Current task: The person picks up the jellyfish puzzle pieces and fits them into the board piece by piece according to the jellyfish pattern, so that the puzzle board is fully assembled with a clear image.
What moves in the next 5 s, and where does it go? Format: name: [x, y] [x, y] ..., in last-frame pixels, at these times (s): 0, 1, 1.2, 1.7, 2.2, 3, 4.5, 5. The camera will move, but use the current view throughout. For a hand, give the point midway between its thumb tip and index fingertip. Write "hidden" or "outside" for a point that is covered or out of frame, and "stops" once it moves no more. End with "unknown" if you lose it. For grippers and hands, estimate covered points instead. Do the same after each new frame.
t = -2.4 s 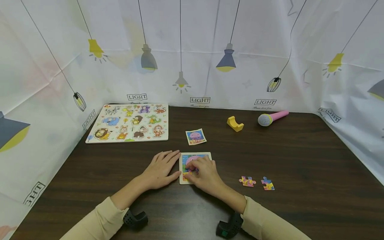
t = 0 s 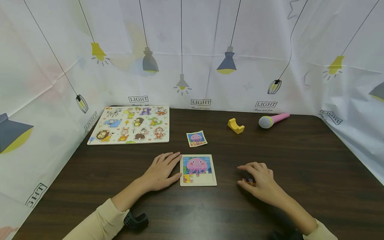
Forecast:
pink and yellow puzzle piece: [248, 182] [248, 182] [248, 182] [243, 178] [233, 176] [218, 174] [196, 177] [196, 177]
right hand: [243, 174] [250, 182] [251, 181] [248, 175] [238, 170] [223, 169] [204, 173] [202, 174]

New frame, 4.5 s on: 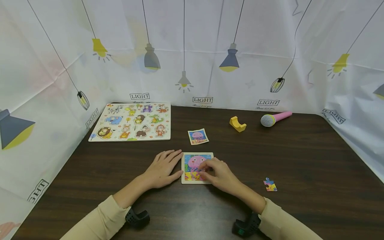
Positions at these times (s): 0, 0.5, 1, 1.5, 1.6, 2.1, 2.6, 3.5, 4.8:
right hand: [205, 171] [204, 173] [203, 173] [204, 173] [204, 173] [218, 169] [244, 167] [271, 178] [271, 182]

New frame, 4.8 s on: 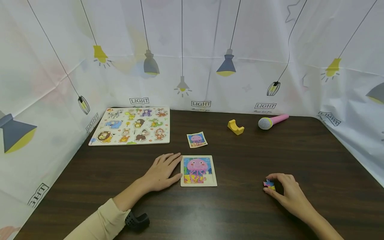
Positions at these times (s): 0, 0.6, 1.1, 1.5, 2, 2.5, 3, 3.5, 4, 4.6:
blue, pink and yellow corner puzzle piece: [269, 185] [266, 182] [252, 176] [237, 173] [221, 172] [209, 176] stops
right hand: [269, 183] [268, 177] [255, 171] [241, 168] [225, 167] [214, 171] [212, 171] stops

